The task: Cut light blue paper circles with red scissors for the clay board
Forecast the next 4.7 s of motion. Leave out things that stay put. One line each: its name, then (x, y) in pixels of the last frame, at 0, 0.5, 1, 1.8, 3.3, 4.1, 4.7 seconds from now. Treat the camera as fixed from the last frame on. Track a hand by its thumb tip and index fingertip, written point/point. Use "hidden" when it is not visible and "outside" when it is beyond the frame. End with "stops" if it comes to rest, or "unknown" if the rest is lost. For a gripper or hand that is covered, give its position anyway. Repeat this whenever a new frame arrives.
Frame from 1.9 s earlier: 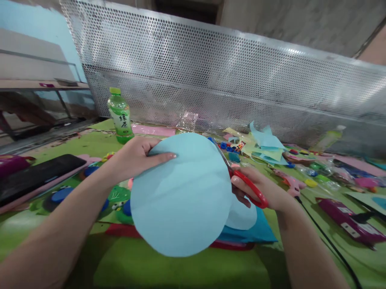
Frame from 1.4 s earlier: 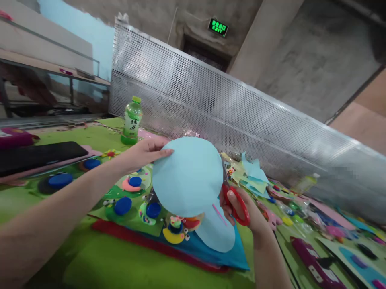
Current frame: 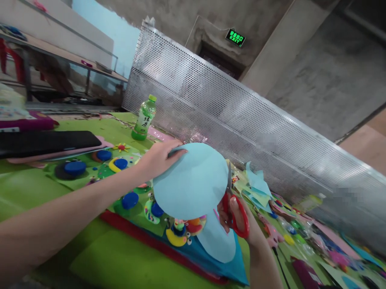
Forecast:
light blue paper circle: (191, 181) (191, 176) (189, 183) (186, 189) (185, 182) (181, 195) (179, 193)
left hand: (186, 150)/(182, 153) (185, 149)/(182, 148) (188, 155)/(186, 154) (189, 155)/(183, 159) (187, 154)/(182, 156) (189, 159)/(186, 160) (188, 160)/(184, 159)
right hand: (231, 195)/(222, 211) (227, 196)/(225, 213) (230, 198)/(225, 215) (226, 199)/(226, 219) (223, 199)/(224, 213) (226, 203)/(226, 218) (224, 204)/(229, 219)

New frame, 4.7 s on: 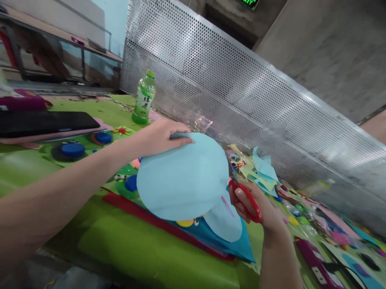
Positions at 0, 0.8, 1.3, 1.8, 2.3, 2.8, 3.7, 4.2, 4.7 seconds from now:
light blue paper circle: (183, 177) (181, 184) (178, 186) (196, 173) (191, 177) (188, 178) (185, 165) (181, 148) (185, 137)
red-handled scissors: (239, 191) (239, 194) (239, 194) (248, 193) (248, 193) (246, 193) (252, 186) (270, 172) (252, 180)
left hand: (192, 141)/(188, 141) (194, 148)/(193, 147) (193, 149)/(193, 147) (193, 151)/(188, 150) (194, 139)/(186, 143) (194, 142)/(188, 144) (189, 134)/(182, 138) (181, 124)/(178, 125) (177, 115)/(169, 122)
right hand: (232, 188)/(236, 203) (235, 191)/(234, 206) (233, 195)/(235, 206) (241, 190)/(239, 204) (244, 187)/(240, 203) (241, 187)/(240, 206) (245, 179)/(242, 195) (270, 164)/(266, 179) unknown

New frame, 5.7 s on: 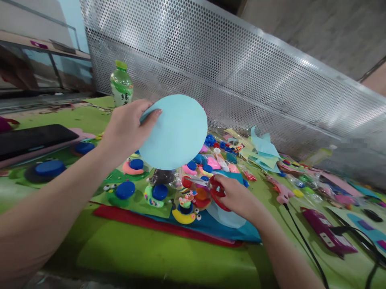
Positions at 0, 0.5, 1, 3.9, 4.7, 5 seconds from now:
light blue paper circle: (174, 132) (177, 133) (191, 151) (191, 133) (168, 166) (172, 172)
red-handled scissors: (211, 188) (245, 198) (250, 187) hidden (234, 168) (227, 173)
left hand: (157, 111)/(151, 119) (158, 112)/(150, 124) (171, 124)/(171, 134) (170, 125)/(167, 123) (169, 122)/(165, 118) (174, 127)/(168, 122)
right hand: (218, 195)/(211, 186) (233, 208)/(235, 204) (242, 203)/(247, 197) unknown

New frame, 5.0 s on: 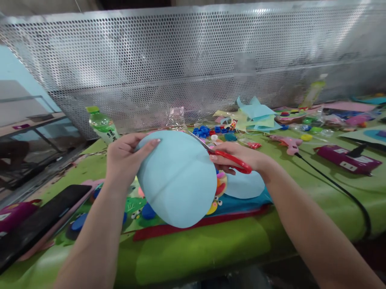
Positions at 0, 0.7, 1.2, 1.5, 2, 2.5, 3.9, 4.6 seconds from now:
light blue paper circle: (177, 178) (176, 178) (176, 178) (176, 178) (176, 178) (175, 180) (177, 186) (177, 187)
left hand: (159, 140)/(153, 138) (160, 141)/(154, 139) (159, 140)/(153, 139) (159, 140)/(153, 139) (159, 140)/(152, 139) (159, 142)/(152, 140) (166, 146)/(159, 143) (166, 147)/(160, 143)
right hand: (207, 160)/(223, 168) (206, 163)/(225, 165) (204, 162)/(226, 164) (204, 160)/(225, 164) (205, 161)/(225, 164) (208, 164)/(228, 166) (206, 165)/(226, 168) (211, 167)/(227, 168)

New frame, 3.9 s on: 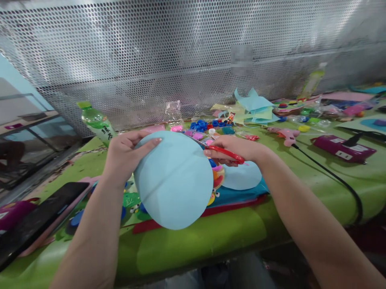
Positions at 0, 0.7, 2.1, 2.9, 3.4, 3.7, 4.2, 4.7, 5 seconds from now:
light blue paper circle: (174, 180) (174, 181) (178, 167) (183, 135) (180, 139) (183, 128) (179, 127) (177, 130) (175, 137)
red-handled scissors: (217, 151) (219, 151) hidden (224, 125) (215, 131) (220, 127) (219, 129) (215, 132) (220, 127)
left hand: (161, 140)/(155, 137) (161, 141)/(155, 137) (160, 139)/(158, 142) (168, 145)/(163, 148) (156, 133)/(156, 146) (168, 144)/(164, 138) (159, 139)/(153, 134) (152, 136)/(151, 135) (148, 133)/(148, 129)

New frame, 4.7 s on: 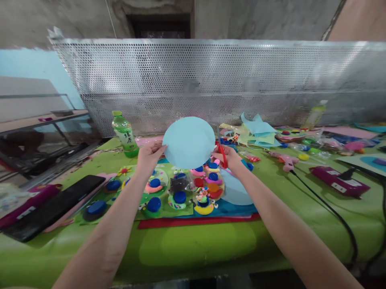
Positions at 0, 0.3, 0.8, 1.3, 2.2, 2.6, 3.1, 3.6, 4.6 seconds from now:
light blue paper circle: (189, 143) (187, 149) (189, 151) (194, 196) (190, 192) (189, 194) (188, 194) (189, 196) (184, 184)
red-handled scissors: (221, 149) (225, 146) (233, 143) (234, 156) (233, 165) (233, 166) stops
left hand: (169, 146)/(166, 144) (167, 143)/(166, 140) (168, 140)/(167, 139) (180, 153)/(179, 153) (182, 157)/(179, 158) stops
right hand: (209, 154)/(215, 153) (210, 150)/(216, 146) (218, 146)/(224, 149) (226, 154)/(228, 168) (222, 169)/(233, 180) (222, 170)/(230, 182) (221, 169)/(234, 179) (219, 169)/(234, 179) (219, 171)/(233, 182)

